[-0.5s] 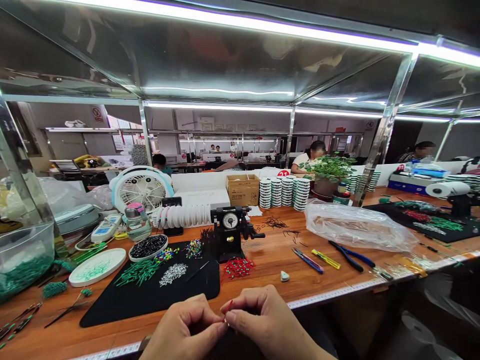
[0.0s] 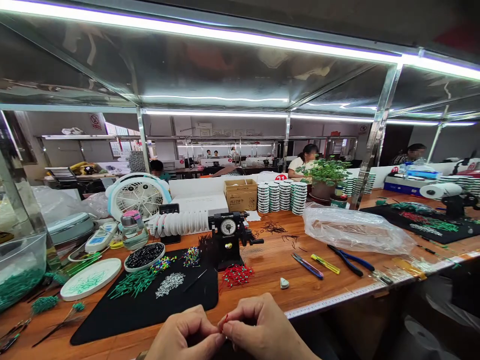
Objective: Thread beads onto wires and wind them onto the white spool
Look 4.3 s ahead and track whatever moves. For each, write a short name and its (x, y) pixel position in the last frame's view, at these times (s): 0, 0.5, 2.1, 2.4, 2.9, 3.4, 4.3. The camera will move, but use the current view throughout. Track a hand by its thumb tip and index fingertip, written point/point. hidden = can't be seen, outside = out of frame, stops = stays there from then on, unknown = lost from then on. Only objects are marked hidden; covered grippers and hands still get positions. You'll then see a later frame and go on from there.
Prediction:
row of white spools: (182, 223) (182, 223) (182, 223) (182, 223) (182, 223) (174, 226) (172, 227)
thin beaded wire: (223, 326) (224, 322) (149, 313) (162, 266) (168, 239) (166, 216) (168, 236)
right hand: (227, 328)/(223, 333) (231, 325)/(227, 333) (186, 260)/(187, 265) (171, 254)/(172, 260) (176, 233)/(173, 236) (174, 211)/(174, 211) (176, 215)/(170, 217)

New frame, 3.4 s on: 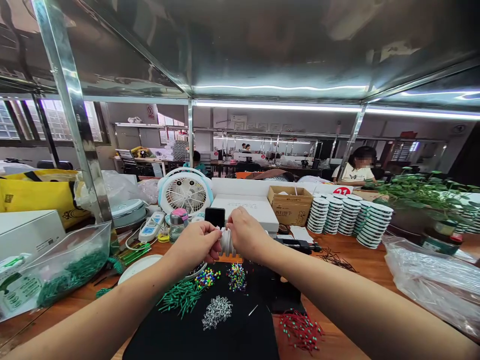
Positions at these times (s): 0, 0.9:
thin beaded wire: (223, 231) (224, 258)
left hand: (226, 229)/(220, 240) (226, 259)/(225, 269)

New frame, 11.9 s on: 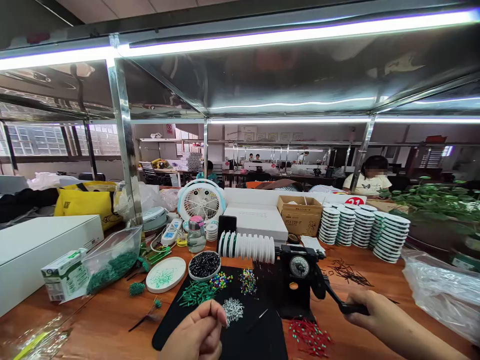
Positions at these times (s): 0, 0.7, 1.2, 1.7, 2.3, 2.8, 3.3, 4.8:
row of white spools: (246, 247) (247, 247) (236, 246) (246, 248) (247, 249) (243, 249) stops
black winder crank handle: (353, 309) (346, 287) stops
thin beaded wire: (227, 300) (232, 262) (228, 266) (231, 265) stops
left hand: (225, 304)/(223, 309) (228, 262)/(235, 256) (230, 271)/(235, 273) (228, 276)/(229, 274) (228, 278)/(239, 294) (213, 274)/(227, 285) (221, 276)/(224, 297) unknown
right hand: (352, 314)/(356, 321) (336, 277)/(328, 261) (241, 259)/(233, 233) (240, 256)/(239, 249) (232, 244)/(237, 242) (225, 254)/(241, 245) (228, 257)/(238, 243) (230, 242)/(222, 238)

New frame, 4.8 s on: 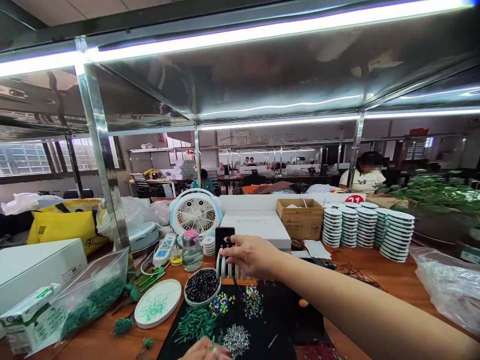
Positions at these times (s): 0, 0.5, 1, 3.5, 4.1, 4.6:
row of white spools: (240, 268) (231, 264) (248, 268) (248, 266) (250, 268) (245, 263)
thin beaded wire: (233, 285) (226, 308) (233, 283) (229, 265) (236, 243) (239, 233)
right hand: (229, 262)/(219, 256) (227, 263)/(220, 250) (220, 250)/(224, 251) (223, 232)/(233, 244) (235, 223)/(236, 238) (245, 234)/(241, 229)

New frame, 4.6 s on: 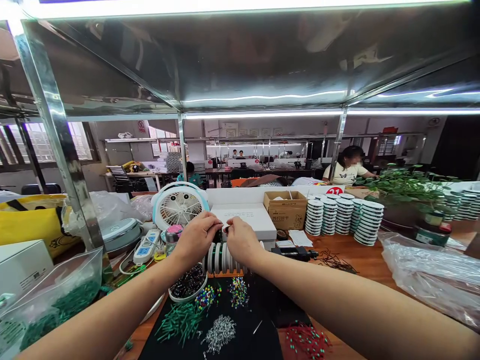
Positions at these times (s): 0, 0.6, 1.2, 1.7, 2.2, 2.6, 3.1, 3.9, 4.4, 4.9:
row of white spools: (231, 258) (233, 260) (227, 257) (215, 263) stops
thin beaded wire: (224, 228) (227, 229) (227, 233) (224, 234) (216, 241) (217, 241) (217, 239) (211, 238) (209, 238) (202, 239)
left hand: (220, 225)/(225, 229) (209, 261)/(223, 261) (212, 279)/(224, 280) (220, 236)/(222, 242) (218, 238)/(220, 245) (218, 239)/(220, 245) (217, 237)/(219, 244) (217, 237)/(222, 239) (214, 240)/(220, 242) (212, 245)/(218, 246)
right hand: (230, 229)/(227, 224) (233, 234)/(228, 223) (234, 238)/(227, 227) (225, 222)/(223, 224) (219, 257)/(217, 257) (221, 256)/(219, 258) (217, 257)/(218, 256) (212, 259)/(211, 255) (207, 260)/(208, 257) (208, 254)/(202, 252)

